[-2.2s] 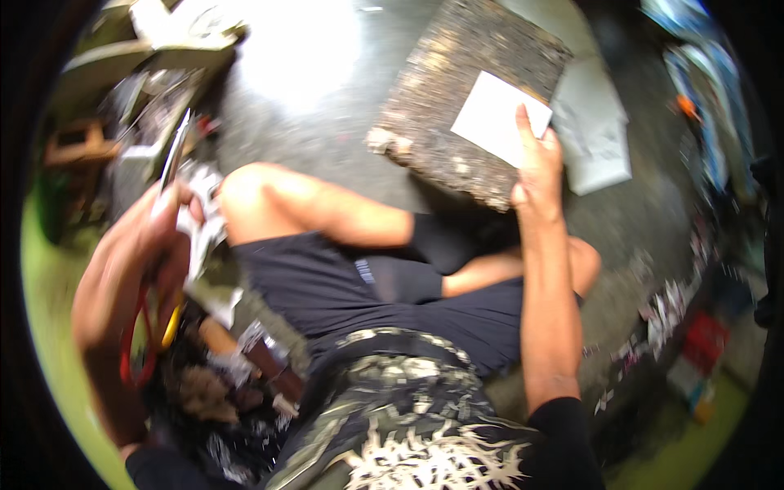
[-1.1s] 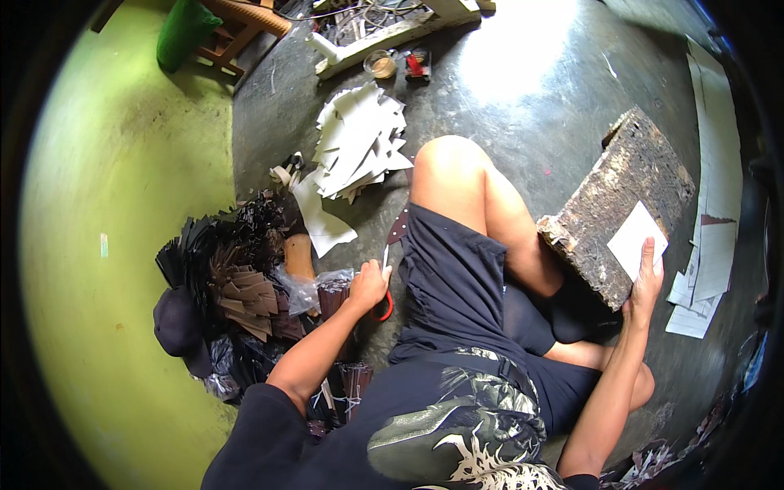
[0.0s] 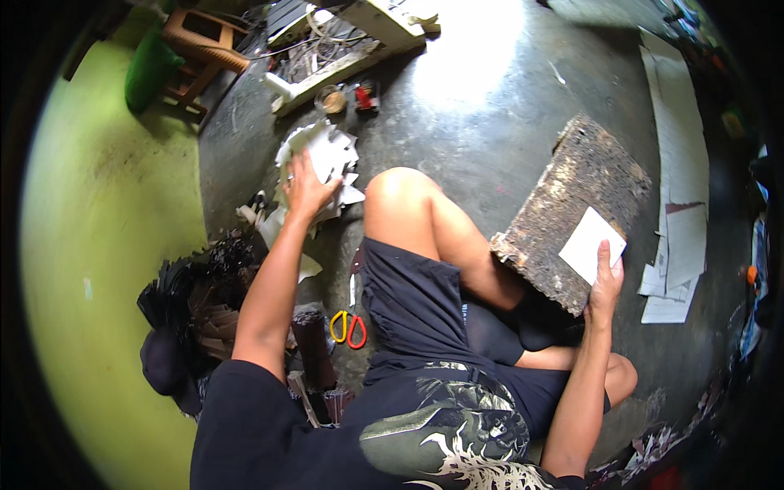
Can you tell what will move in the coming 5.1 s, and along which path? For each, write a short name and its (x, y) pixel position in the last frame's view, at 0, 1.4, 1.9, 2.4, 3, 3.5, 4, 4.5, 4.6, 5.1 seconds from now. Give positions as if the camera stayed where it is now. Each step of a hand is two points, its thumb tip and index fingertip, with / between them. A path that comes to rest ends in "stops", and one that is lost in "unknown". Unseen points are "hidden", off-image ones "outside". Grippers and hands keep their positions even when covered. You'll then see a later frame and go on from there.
curved white leather piece with brown edge: hidden (280, 169) (590, 280) (563, 266) (582, 286) stops
left hand: (341, 181)/(302, 149) (275, 165)/(287, 131) (546, 266)/(566, 274) (534, 311)/(566, 292) (581, 269)/(593, 256) (586, 272)/(595, 263) (581, 274)/(597, 264) (582, 276)/(595, 263) (584, 276)/(598, 261) (586, 267)/(598, 258)
right hand: (606, 241)/(598, 233) (595, 241)/(593, 230) (624, 277)/(605, 261) (600, 294)/(608, 286) (597, 268)/(597, 261) (595, 269)/(596, 263) (605, 259)/(594, 262) (572, 286)/(592, 258) (573, 287)/(591, 254) (599, 265)/(600, 258)

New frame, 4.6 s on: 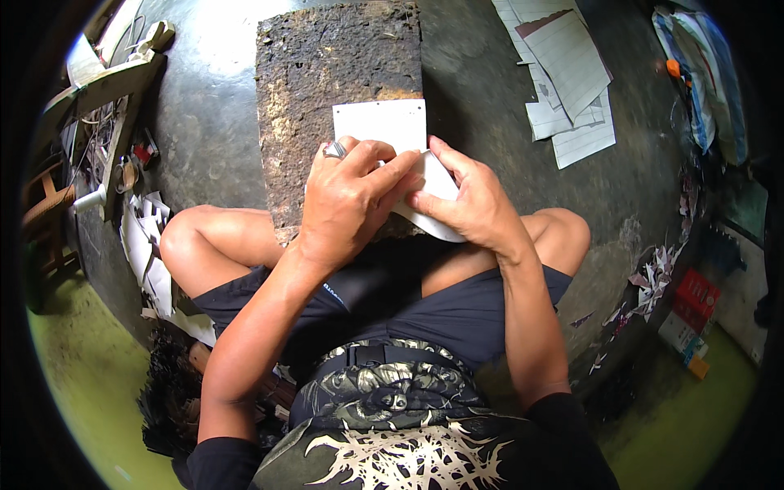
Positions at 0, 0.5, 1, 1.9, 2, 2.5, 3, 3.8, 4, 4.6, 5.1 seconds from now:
curved white leather piece with brown edge: (420, 191) (421, 191) (422, 192) (414, 192) (416, 194) (429, 184) (439, 152) (424, 169) (427, 168) (421, 173) (421, 174)
left hand: (410, 183)/(416, 155) (406, 170)/(415, 150) (404, 172)/(421, 152) (402, 175)/(419, 153) (402, 177)/(418, 155) (410, 174)/(420, 150) (414, 146)/(420, 124) (405, 150)/(415, 130) (405, 152)/(415, 132) (402, 161)/(410, 137) (395, 163)/(408, 139)
right hand: (408, 200)/(421, 140) (429, 154)/(431, 142) (430, 133)/(426, 145) (427, 138)/(431, 148) (427, 138)/(425, 152) (415, 203)/(428, 138) (430, 180)/(422, 111) (426, 121)/(424, 119) (448, 114)/(467, 116) (423, 118)/(418, 134) (421, 119)/(417, 136)

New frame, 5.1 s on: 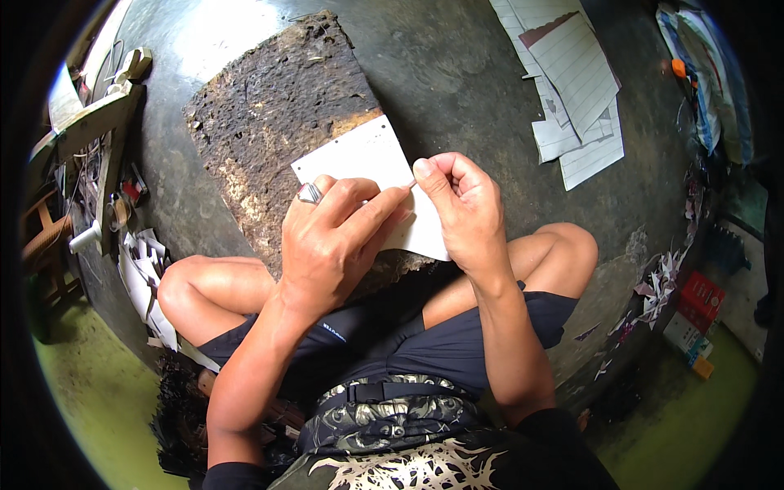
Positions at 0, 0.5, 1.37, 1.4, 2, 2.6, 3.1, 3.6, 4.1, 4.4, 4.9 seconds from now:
curved white leather piece with brown edge: (419, 225) (421, 222) (428, 214) (428, 214) (432, 206) (434, 200) (438, 196) (442, 191) (537, 173) (456, 249) (358, 214)
left hand: (390, 215)/(402, 191) (391, 219)/(403, 192) (391, 222)/(402, 200) (392, 222)/(402, 200) (393, 223)/(401, 201) (394, 227)/(404, 201) (391, 226)/(406, 199) (398, 222)/(410, 199) (447, 233)/(442, 204) (452, 193)/(442, 165) (351, 222)/(366, 144)
right hand: (417, 161)/(413, 177) (420, 162)/(424, 176) (425, 156)/(427, 167) (425, 155)/(427, 166) (429, 148)/(431, 161) (433, 146)/(437, 159) (437, 142)/(441, 156) (450, 140)/(451, 151) (591, 150)/(576, 153) (526, 250)/(507, 249) (405, 191)/(406, 178)

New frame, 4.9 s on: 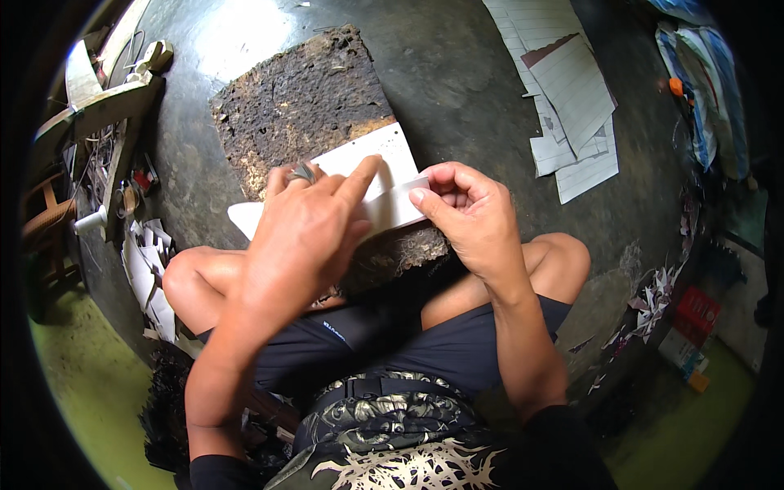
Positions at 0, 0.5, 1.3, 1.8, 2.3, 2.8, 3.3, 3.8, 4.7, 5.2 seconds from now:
curved white leather piece with brown edge: (368, 212) (293, 225) (292, 223) (290, 224) (281, 223) (285, 210) (287, 208) (287, 197) (421, 204) (423, 204)
left hand: (361, 219)/(379, 148) (405, 211)/(410, 182) (403, 217)/(415, 182) (403, 218)/(413, 183) (396, 217)/(406, 188) (397, 220)/(407, 189) (395, 219)/(407, 187) (395, 218)/(404, 187) (396, 219)/(403, 189) (394, 222)/(401, 195)
right hand: (411, 194)/(413, 182) (422, 182)/(418, 176) (419, 167)/(414, 173) (420, 162)/(416, 173) (417, 162)/(419, 182) (423, 157)/(415, 177) (414, 159)/(416, 182) (419, 158)/(419, 173) (417, 167)/(424, 173) (414, 169)/(425, 172)

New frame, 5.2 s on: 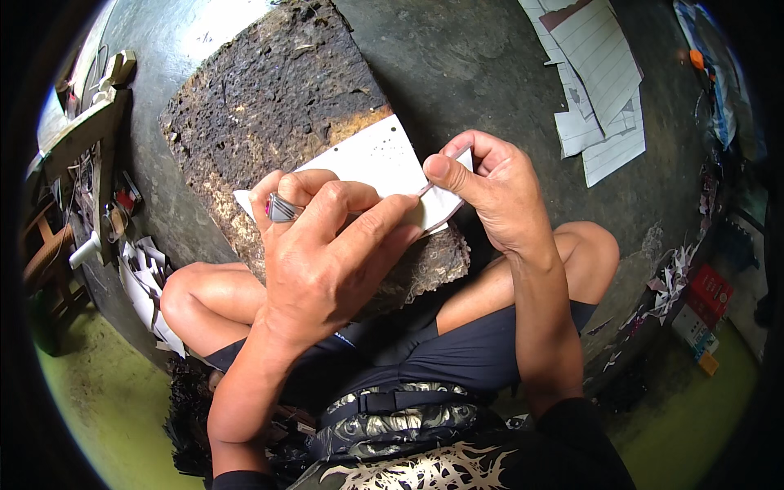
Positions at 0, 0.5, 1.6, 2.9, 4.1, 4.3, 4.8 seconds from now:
right hand: (419, 165)/(434, 166) (423, 155)/(436, 162) (432, 142)/(444, 141) (439, 157)/(428, 168) (432, 165)/(433, 168) stops

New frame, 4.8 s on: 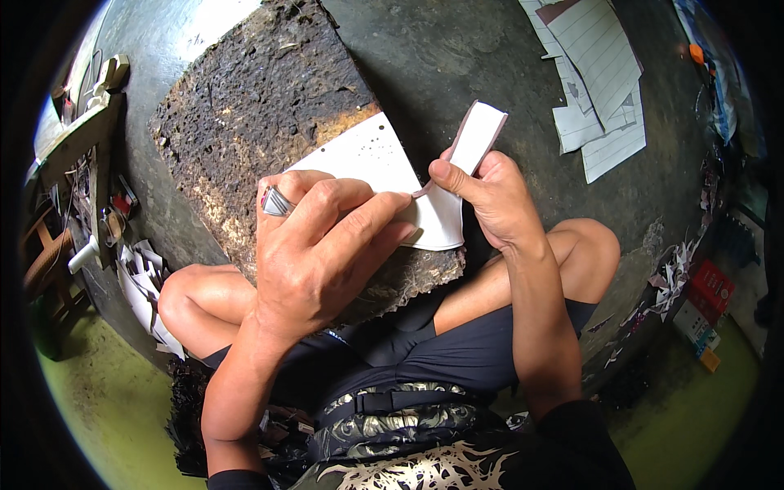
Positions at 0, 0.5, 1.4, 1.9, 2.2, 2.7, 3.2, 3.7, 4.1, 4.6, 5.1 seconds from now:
curved white leather piece with brown edge: (441, 214) (441, 215) (445, 208) (441, 226) (442, 225) (444, 227) (446, 229) (449, 231) (450, 234) (446, 242) (457, 231)
left hand: (389, 229)/(397, 199) (389, 235)/(399, 197) (402, 224)/(403, 194) (402, 224)/(402, 196) (400, 225)/(400, 198) (405, 220)/(403, 195) (407, 217)/(402, 199) (410, 218)/(403, 198) (411, 216)/(406, 200) (406, 222)/(407, 199) (379, 219)/(405, 191)
right hand: (429, 162)/(431, 166) (430, 165)/(432, 169) (487, 128)/(532, 97) (420, 179)/(421, 186) (421, 173)/(424, 188) (421, 177)/(426, 193) (424, 181)/(429, 192) (425, 176)/(420, 190) (423, 179)/(424, 191) (414, 186)/(437, 184) (454, 197)/(453, 208)

